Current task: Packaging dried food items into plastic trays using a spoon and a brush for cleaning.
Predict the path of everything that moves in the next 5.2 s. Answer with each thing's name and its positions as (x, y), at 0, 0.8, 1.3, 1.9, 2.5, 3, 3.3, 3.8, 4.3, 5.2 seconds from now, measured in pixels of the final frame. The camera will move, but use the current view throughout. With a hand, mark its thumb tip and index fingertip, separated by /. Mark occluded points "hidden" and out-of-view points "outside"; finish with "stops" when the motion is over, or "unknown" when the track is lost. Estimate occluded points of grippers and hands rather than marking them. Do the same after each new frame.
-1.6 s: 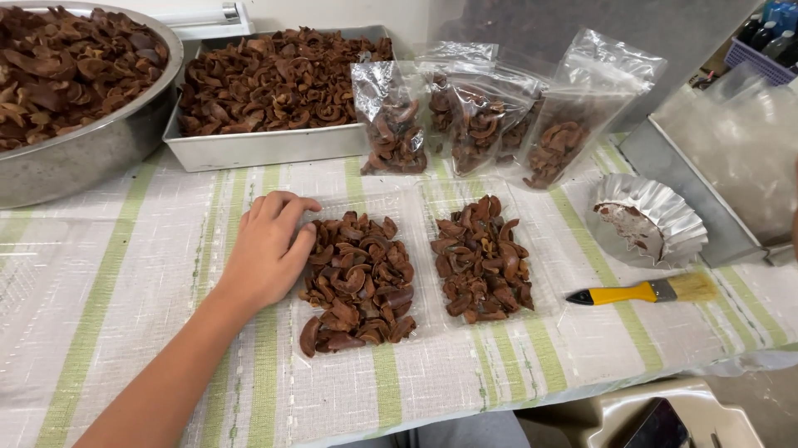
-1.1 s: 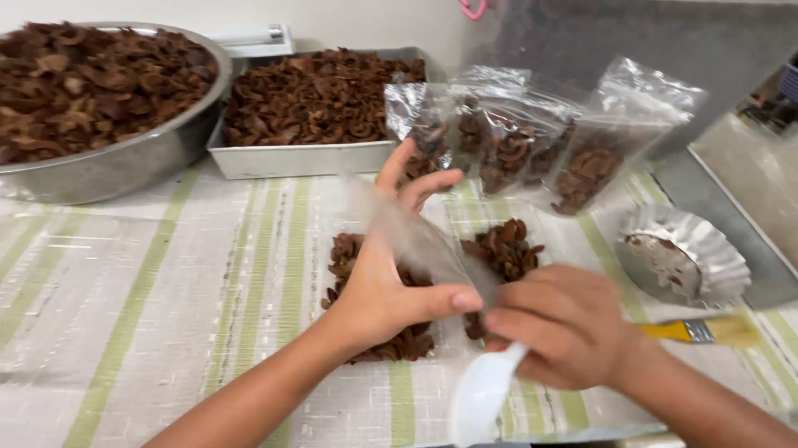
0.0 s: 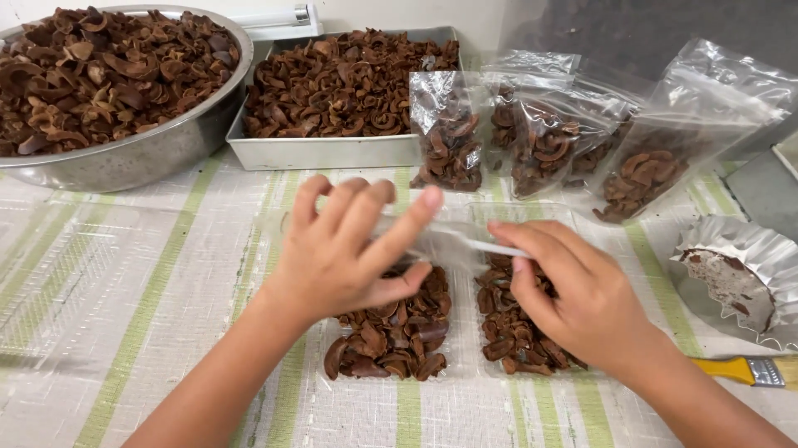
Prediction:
white plastic spoon: (499, 249) (484, 239) (516, 226) (602, 205) (553, 202) (541, 210) (573, 204) (534, 208) (542, 202) (528, 207)
small clear zip bag: (418, 243) (471, 260) (405, 247) (385, 225) (402, 241) stops
left hand: (437, 253)/(426, 189) (447, 254)/(432, 190) (459, 267)/(412, 197) (403, 272)/(382, 188) (419, 294)/(416, 200) (420, 296)/(415, 200) (421, 295)/(414, 198) stops
right hand: (519, 258)/(496, 230) (527, 257)/(505, 251) (580, 200)/(573, 187) (655, 150)/(633, 170) (615, 159)/(590, 175) (605, 164)/(581, 177) (634, 154)/(614, 176) (583, 171)/(567, 184) (597, 165)/(576, 179) (587, 170)/(569, 185)

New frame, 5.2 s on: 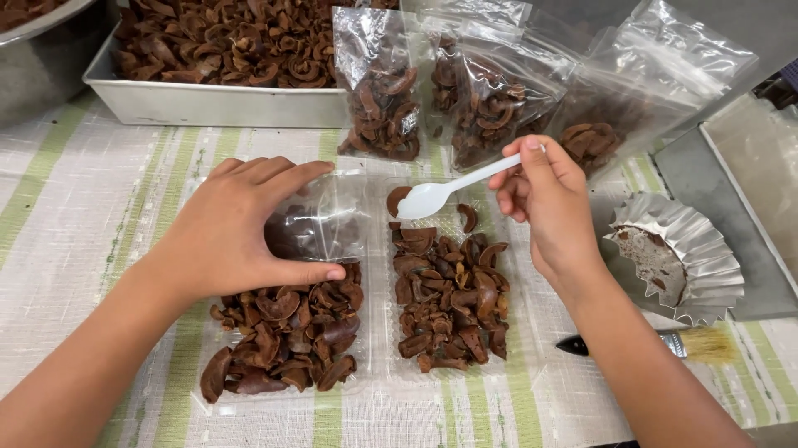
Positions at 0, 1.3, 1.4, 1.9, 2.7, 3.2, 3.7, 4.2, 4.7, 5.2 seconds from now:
white plastic spoon: (464, 182) (485, 176) (488, 179) (480, 195) (459, 186) (475, 184) (466, 182) (513, 187) (484, 195) (464, 192)
right hand: (526, 142)/(508, 158) (565, 129)/(534, 152) (568, 130)/(536, 153) (557, 136)/(528, 163) (537, 142)/(509, 159) (540, 140)/(516, 155) (532, 141)/(509, 158) (592, 126)/(556, 154) (551, 132)/(522, 161) (525, 142)/(501, 164)

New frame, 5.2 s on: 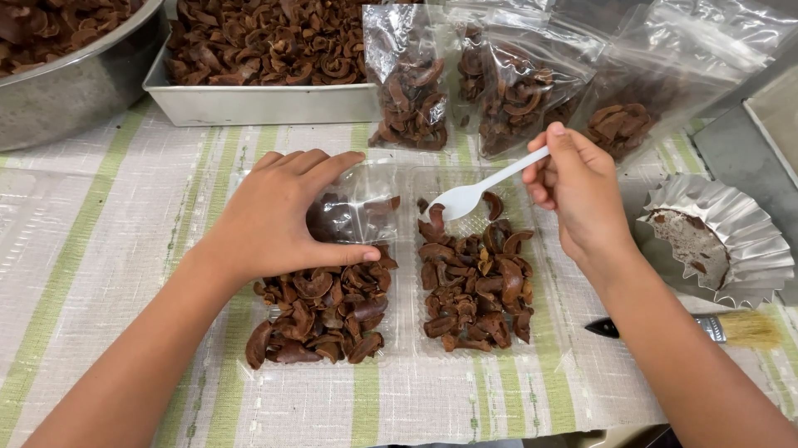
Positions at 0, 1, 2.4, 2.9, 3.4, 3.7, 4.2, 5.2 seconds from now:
white plastic spoon: (491, 180) (489, 178) (503, 176) (505, 193) (518, 206) (536, 221) (536, 189) (502, 180)
right hand: (552, 128)/(529, 151) (554, 124)/(529, 147) (568, 120)/(537, 145) (582, 125)/(549, 146) (607, 122)/(568, 154) (590, 117)/(561, 158) (631, 121)/(594, 140) (557, 119)/(534, 151)

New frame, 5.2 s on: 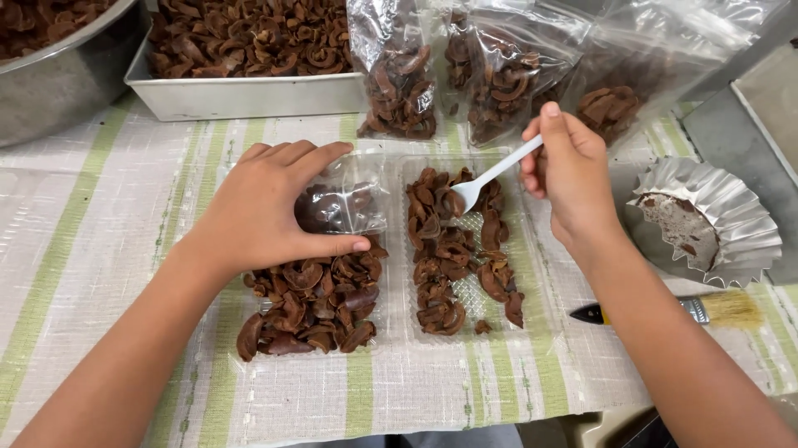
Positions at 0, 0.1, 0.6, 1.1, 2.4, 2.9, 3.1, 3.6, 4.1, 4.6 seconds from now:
white plastic spoon: (495, 171) (504, 168) (530, 161) (504, 178) (465, 174) (479, 170) (451, 172) (531, 173) (496, 179) (510, 182)
small clear zip bag: (340, 195) (340, 196) (341, 196) (340, 198) (342, 205) (343, 205) (338, 205) (181, 101) (332, 205) (335, 204)
left hand: (363, 250)/(350, 147) (364, 251)/(350, 148) (364, 250)/(349, 148) (363, 251)/(349, 149) (364, 260)/(357, 161) (365, 257)/(358, 160) (360, 255)/(356, 157) (222, 157)/(209, 73) (351, 263)/(352, 163) (354, 261)/(353, 164)
right hand: (549, 107)/(527, 140) (565, 103)/(538, 136) (619, 91)/(578, 129) (572, 104)/(543, 141) (545, 117)/(519, 144) (554, 119)/(528, 134) (539, 127)/(511, 140) (629, 100)/(589, 133) (559, 106)/(532, 142) (589, 101)/(551, 138)

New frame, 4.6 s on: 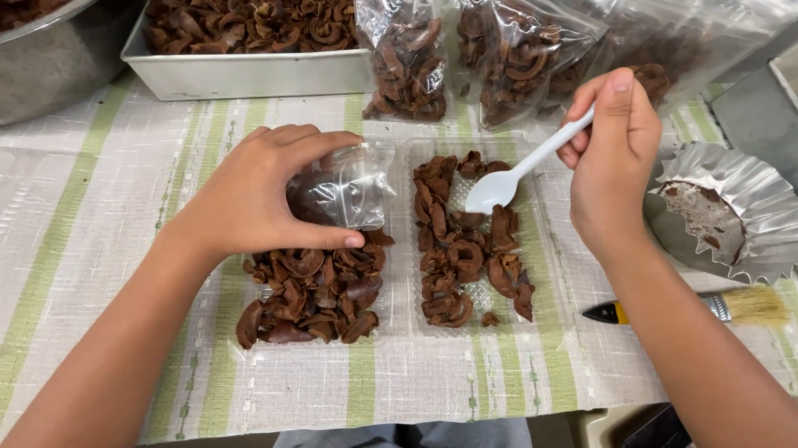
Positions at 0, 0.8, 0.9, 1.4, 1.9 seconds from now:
white plastic spoon: (526, 165) (468, 166) (456, 161) (526, 171) (498, 164)
right hand: (618, 77)/(573, 119) (565, 105)/(532, 127) (549, 130)/(521, 134) (608, 87)/(576, 118) (575, 91)/(545, 123)

